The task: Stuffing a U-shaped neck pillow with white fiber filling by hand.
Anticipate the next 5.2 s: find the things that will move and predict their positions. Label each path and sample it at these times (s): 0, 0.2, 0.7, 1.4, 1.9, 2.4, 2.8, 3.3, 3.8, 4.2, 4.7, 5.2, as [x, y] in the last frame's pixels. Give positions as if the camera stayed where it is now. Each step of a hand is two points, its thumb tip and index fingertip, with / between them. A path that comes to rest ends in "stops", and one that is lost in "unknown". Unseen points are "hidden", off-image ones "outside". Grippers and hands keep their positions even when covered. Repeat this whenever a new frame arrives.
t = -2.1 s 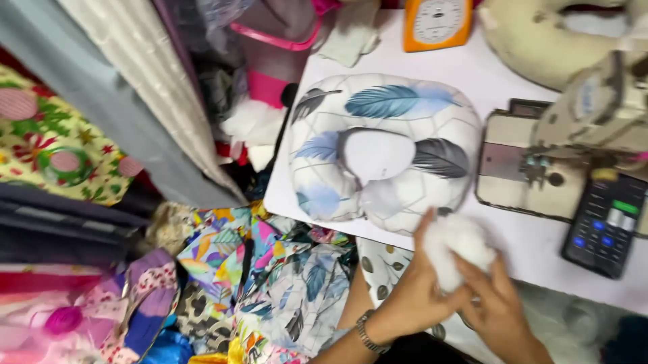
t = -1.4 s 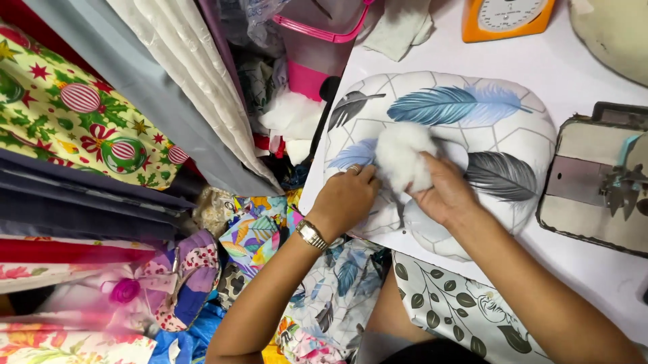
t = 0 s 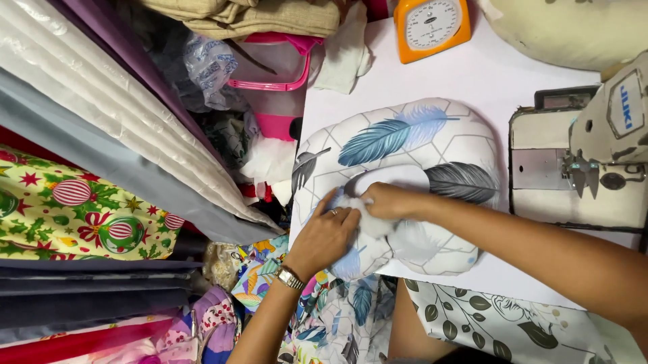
feather-print U-shaped neck pillow: [395, 150] [391, 150] [383, 156] [370, 169] [356, 175] [365, 175] [359, 175] [362, 175] [359, 175] [360, 176] [363, 174] [368, 170]
wad of white fiber filling: [371, 217] [370, 213] [354, 221] [353, 220] [352, 220] [351, 219] [351, 218] [345, 225] [348, 221] [346, 236] [353, 230] hidden
left hand: [357, 220]/[355, 221] [359, 220]/[356, 217] [363, 229]/[352, 220] [313, 240]/[301, 219] [319, 245]/[294, 224] [332, 247]/[298, 221] [337, 252]/[313, 227] [352, 256]/[314, 225] [354, 258]/[322, 227] [355, 260]/[318, 226] [356, 258]/[318, 227] [359, 260]/[339, 230]
right hand: [369, 212]/[371, 218] [363, 223]/[369, 203] [351, 257]/[363, 233] [338, 250]/[350, 245] [351, 264]/[364, 226] [340, 223]/[344, 239] [353, 232]/[366, 195] [341, 238]/[345, 211] [355, 228]/[355, 199] [342, 253]/[347, 230] [362, 263]/[351, 230] [340, 260]/[356, 234]

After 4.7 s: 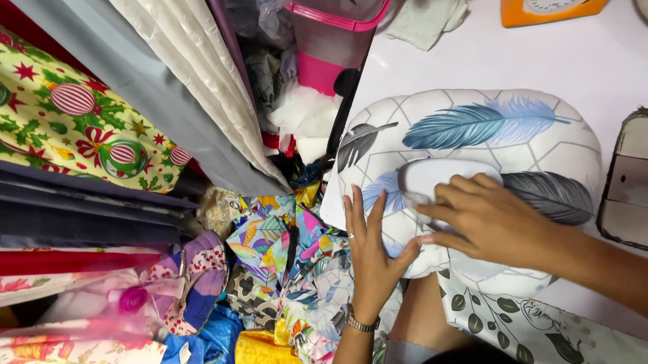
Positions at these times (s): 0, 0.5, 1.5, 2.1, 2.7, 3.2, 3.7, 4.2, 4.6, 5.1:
left hand: [419, 238]/[383, 194] [422, 240]/[403, 202] [425, 238]/[394, 194] [430, 240]/[395, 193] [424, 244]/[392, 194] [430, 239]/[399, 195] [440, 249]/[398, 198] [441, 249]/[420, 206] [445, 251]/[436, 221] [441, 262]/[428, 230]
right hand: [423, 244]/[412, 205] [394, 235]/[408, 210] [407, 176]/[407, 164] [395, 184]/[395, 172] [421, 182]/[413, 171] [405, 201]/[404, 175] [403, 215]/[409, 183] [412, 175]/[419, 174] [402, 203]/[400, 178] [396, 220]/[404, 183]

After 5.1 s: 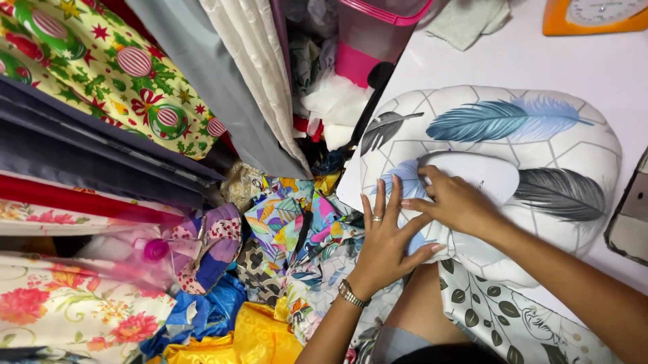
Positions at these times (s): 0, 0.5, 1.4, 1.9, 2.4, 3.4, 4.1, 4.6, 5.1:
left hand: [442, 246]/[435, 216] [442, 243]/[428, 214] [449, 260]/[432, 229] [383, 228]/[346, 206] [389, 205]/[372, 195] [388, 190]/[379, 186] [350, 180]/[363, 173] [384, 179]/[350, 178] [392, 172]/[362, 171]
right hand: [406, 204]/[420, 173] [441, 172]/[441, 159] [418, 200]/[421, 195] [429, 206]/[426, 190] [429, 181]/[421, 161] [438, 172]/[431, 143] [420, 203]/[413, 144] [417, 188]/[400, 156] [424, 177]/[409, 147]

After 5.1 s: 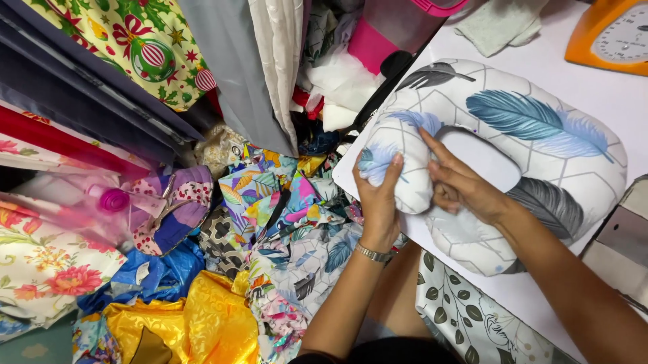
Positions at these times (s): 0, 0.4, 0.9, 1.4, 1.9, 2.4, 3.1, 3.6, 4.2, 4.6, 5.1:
feather-print U-shaped neck pillow: [506, 129] [508, 127] [482, 128] [483, 130] [486, 126] [505, 131] [515, 140] [522, 145] [521, 146] [509, 151] [511, 144]
left hand: [403, 152]/[367, 147] [403, 183]/[378, 182] [422, 192]/[387, 171] [396, 175]/[400, 166] [389, 169]/[381, 162] [395, 161]/[373, 140] [422, 180]/[401, 150] [401, 154]/[391, 138] [411, 170]/[393, 143] [414, 162]/[406, 146] [390, 166]/[361, 145]
right hand: [432, 164]/[421, 132] [445, 154]/[449, 122] [431, 161]/[411, 135] [440, 163]/[421, 135] [436, 146]/[431, 115] [462, 141]/[439, 160] [443, 206]/[444, 200] [439, 197]/[425, 178] [432, 202]/[438, 198] [426, 221]/[422, 207] [454, 182]/[434, 171]

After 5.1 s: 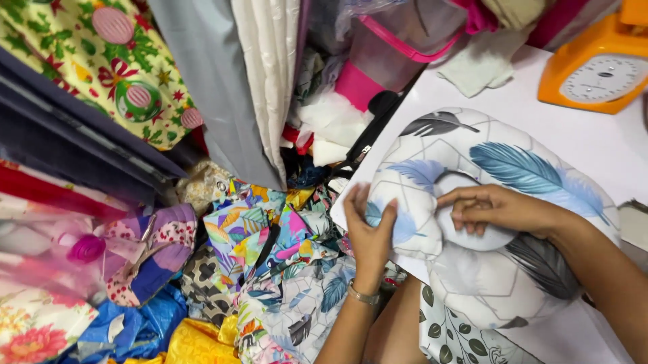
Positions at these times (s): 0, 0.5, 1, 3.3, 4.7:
left hand: [394, 205]/[361, 184] [441, 224]/[431, 187] [442, 233]/[440, 196] outside outside
right hand: [455, 217]/[433, 207] [449, 213]/[434, 199] [453, 226]/[434, 212] outside outside

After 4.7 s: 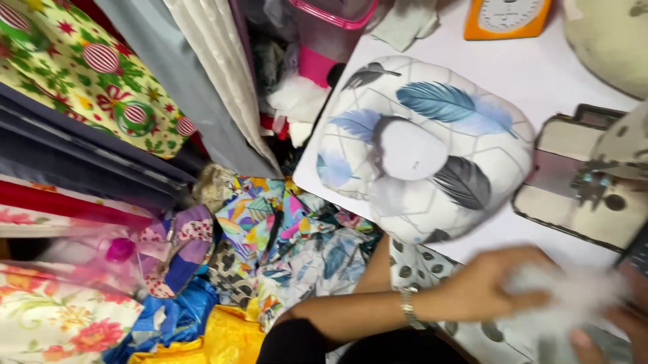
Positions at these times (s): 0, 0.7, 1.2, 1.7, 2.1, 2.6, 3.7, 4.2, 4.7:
feather-print U-shaped neck pillow: [430, 113] [437, 118] [436, 120] [438, 122] [439, 120] [440, 117] [446, 95] [447, 99] [445, 92]
wad of white fiber filling: [567, 301] [381, 151] [378, 157] hidden hidden hidden hidden hidden hidden
left hand: [550, 299]/[559, 271] [356, 129]/[358, 102] [363, 140]/[354, 101] [361, 146]/[355, 98] [362, 149]/[353, 99] [362, 145]/[353, 97] [399, 198]/[370, 153] [409, 175]/[352, 137] [405, 167]/[352, 132]
right hand: [580, 332]/[591, 298] [375, 155]/[376, 140] [373, 143]/[377, 139] [388, 169]/[371, 163] [389, 159]/[378, 148] [412, 158]/[383, 149] [454, 168]/[467, 177] [407, 151]/[426, 139] [395, 145]/[403, 135]

